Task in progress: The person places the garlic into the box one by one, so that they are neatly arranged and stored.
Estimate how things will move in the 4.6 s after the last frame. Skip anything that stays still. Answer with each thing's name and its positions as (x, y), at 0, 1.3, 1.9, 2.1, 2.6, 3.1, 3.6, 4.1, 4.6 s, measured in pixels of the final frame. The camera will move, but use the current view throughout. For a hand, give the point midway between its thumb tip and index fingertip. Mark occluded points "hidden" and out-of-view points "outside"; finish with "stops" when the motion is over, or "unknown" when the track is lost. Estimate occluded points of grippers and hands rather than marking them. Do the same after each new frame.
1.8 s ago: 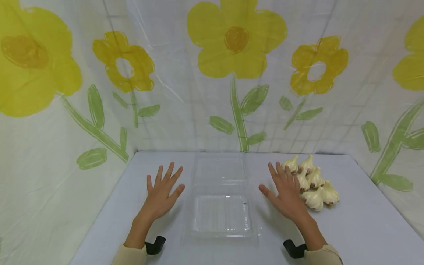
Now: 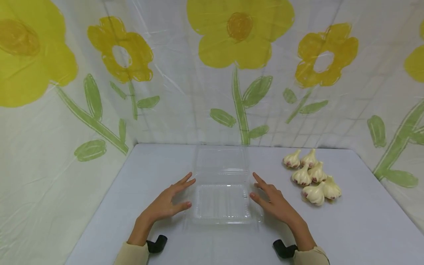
white garlic bulb: (331, 189) (331, 189) (331, 189) (331, 189) (332, 188) (332, 189) (331, 188) (336, 187) (338, 183)
right hand: (250, 184) (314, 173) (325, 177) (325, 177) (328, 182) (328, 186) (327, 186) (336, 185) (338, 182)

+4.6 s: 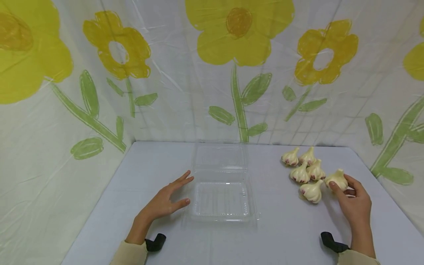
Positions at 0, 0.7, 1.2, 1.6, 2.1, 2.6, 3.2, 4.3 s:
white garlic bulb: (337, 181) (322, 172) (296, 171) (278, 173) (253, 174) (235, 178) (216, 179) (203, 186)
right hand: (336, 180) (321, 170) (295, 168) (277, 171) (252, 173) (232, 177) (212, 178) (196, 185)

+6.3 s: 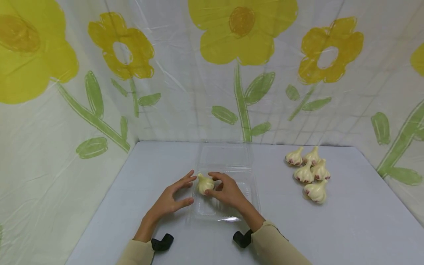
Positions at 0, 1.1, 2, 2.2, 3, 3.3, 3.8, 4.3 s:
right hand: (204, 184) (228, 175) (280, 162) (293, 163) (321, 172) (319, 178) (317, 189) (315, 192)

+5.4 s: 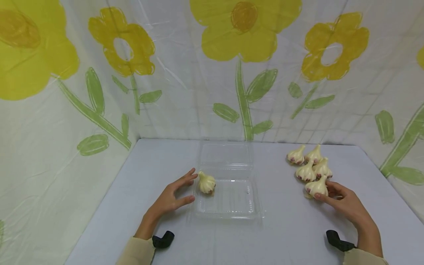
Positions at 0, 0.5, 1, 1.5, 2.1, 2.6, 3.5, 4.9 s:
white garlic bulb: (317, 188) (313, 185) (307, 181) (300, 178) (290, 178) (281, 176) (266, 176) (227, 186)
right hand: (318, 189) (314, 186) (308, 182) (301, 179) (289, 178) (280, 177) (264, 176) (226, 185)

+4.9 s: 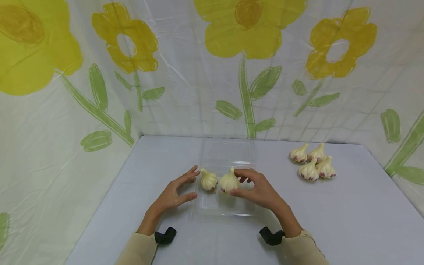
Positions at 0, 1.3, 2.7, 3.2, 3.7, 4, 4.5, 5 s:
white garlic bulb: (229, 183) (211, 198) stops
right hand: (228, 183) (207, 198) (210, 197) (225, 193) (236, 185) (246, 177) (263, 169) (277, 165)

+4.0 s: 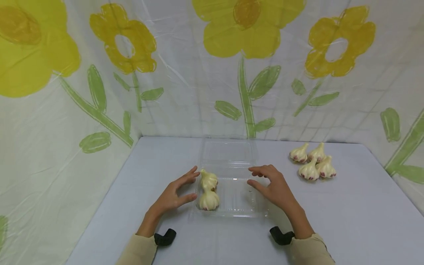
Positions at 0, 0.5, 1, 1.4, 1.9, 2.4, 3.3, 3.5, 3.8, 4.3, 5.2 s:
white garlic bulb: (309, 171) (309, 171) (309, 171) (309, 171) (309, 171) (309, 171) (307, 170) (307, 170) (307, 170) (306, 171) (296, 167)
right hand: (246, 177) (263, 170) (277, 165) (291, 164) (308, 166) (310, 170) (308, 171) (308, 171) (307, 172) (306, 171) (296, 167)

